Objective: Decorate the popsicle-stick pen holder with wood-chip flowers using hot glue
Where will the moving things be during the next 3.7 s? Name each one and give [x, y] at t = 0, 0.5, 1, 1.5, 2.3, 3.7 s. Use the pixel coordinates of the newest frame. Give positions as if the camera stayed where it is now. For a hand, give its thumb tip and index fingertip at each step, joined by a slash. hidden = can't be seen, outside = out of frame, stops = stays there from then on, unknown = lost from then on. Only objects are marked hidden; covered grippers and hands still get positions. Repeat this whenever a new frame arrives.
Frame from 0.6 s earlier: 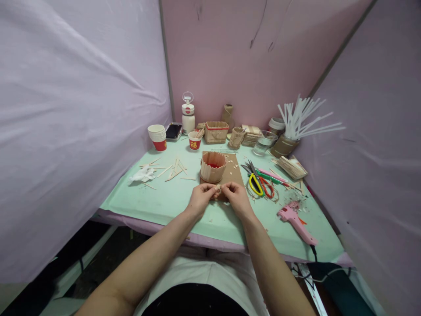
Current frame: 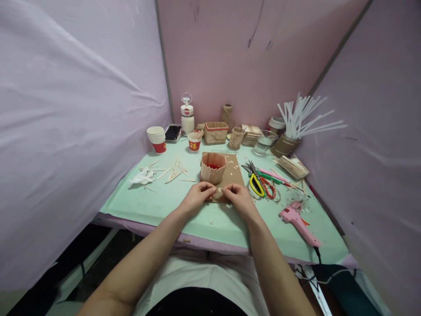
popsicle-stick pen holder with red base: [213, 168] [213, 168] [213, 168] [213, 168] [215, 171] [218, 180]
small wood-chip petal: [222, 190] hidden hidden hidden hidden [225, 167]
left hand: [218, 189]/[217, 190] [217, 191]/[215, 194] [220, 193]/[219, 196] [214, 189]/[213, 185] [216, 157]/[212, 162] [221, 158]/[218, 165]
right hand: [222, 188]/[223, 193] [225, 192]/[225, 196] [230, 197]/[229, 200] [225, 196]/[227, 202] [228, 177]/[229, 183] [227, 164]/[227, 170]

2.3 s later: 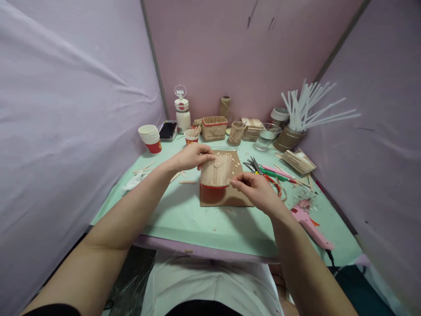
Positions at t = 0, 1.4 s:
right hand: [231, 181]/[233, 187] [229, 165]/[230, 172]

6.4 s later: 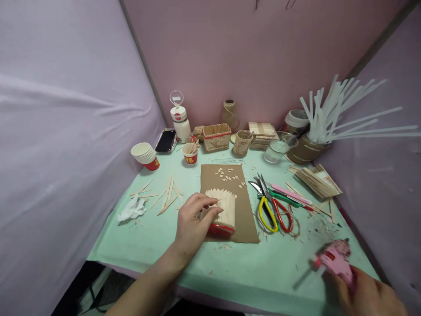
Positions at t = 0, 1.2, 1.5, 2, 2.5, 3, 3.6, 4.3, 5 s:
left hand: [217, 207]/[218, 203] [217, 204]/[215, 202] [219, 204]/[215, 205] [218, 204]/[214, 207] [216, 206]/[215, 201] [217, 232]/[214, 196] [217, 228]/[213, 193] [214, 230]/[214, 205] [216, 228]/[214, 202]

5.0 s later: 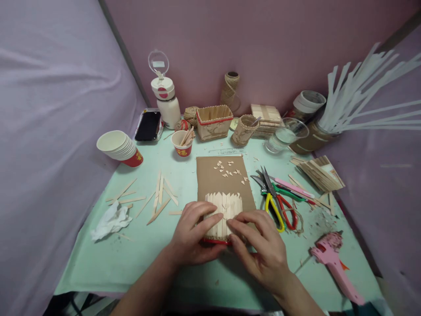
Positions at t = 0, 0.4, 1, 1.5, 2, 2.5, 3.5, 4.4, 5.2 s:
right hand: [237, 235]/[230, 224] [234, 233]/[227, 223] [235, 234]/[228, 221] [236, 233]/[231, 222] [237, 233]/[234, 222] [246, 192]/[240, 181] [217, 187]/[208, 188] [217, 186]/[208, 191] [263, 184]/[251, 179]

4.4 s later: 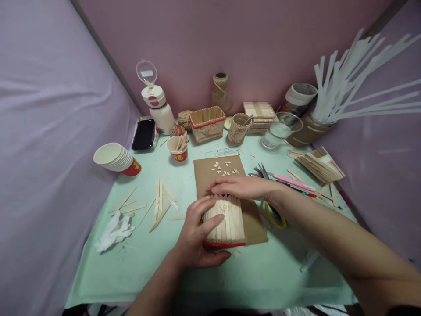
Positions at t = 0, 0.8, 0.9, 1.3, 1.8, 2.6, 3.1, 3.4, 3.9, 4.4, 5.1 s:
small wood-chip petal: hidden hidden hidden hidden hidden hidden hidden [233, 163] [237, 173] stops
right hand: [213, 189]/[206, 195] [257, 183]/[247, 179] [279, 188]/[267, 184] [306, 218]/[295, 211] [263, 183]/[257, 182] [245, 179]/[241, 181] [244, 179]/[239, 180] [246, 170]/[243, 171] [243, 173]/[240, 171] stops

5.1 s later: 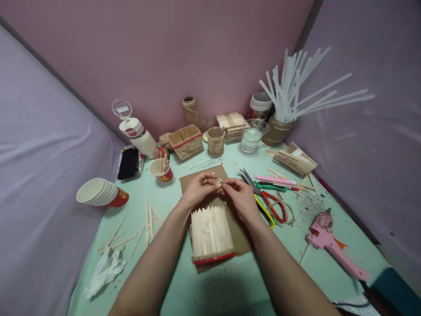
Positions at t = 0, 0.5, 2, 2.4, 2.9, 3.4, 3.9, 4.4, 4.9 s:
small wood-chip petal: [218, 182] hidden [205, 179] [207, 178] [207, 179] [207, 179] [207, 178] [207, 178] hidden
small wood-chip petal: [220, 184] hidden [209, 177] [209, 178] [208, 178] [209, 178] [209, 178] [210, 179] hidden
left hand: [223, 186]/[216, 178] [204, 175]/[200, 172] [207, 179]/[202, 177] [209, 178]/[204, 175] [210, 177]/[204, 176] [210, 177]/[204, 176] [210, 177]/[204, 176] [210, 178]/[206, 177] [202, 176]/[200, 174]
right hand: [221, 183]/[222, 183] [225, 189]/[221, 188] [210, 177]/[210, 177] [208, 177]/[210, 178] [208, 177]/[210, 178] [208, 178]/[210, 178] [208, 177]/[210, 177] [210, 177]/[209, 178] [213, 194]/[211, 197]

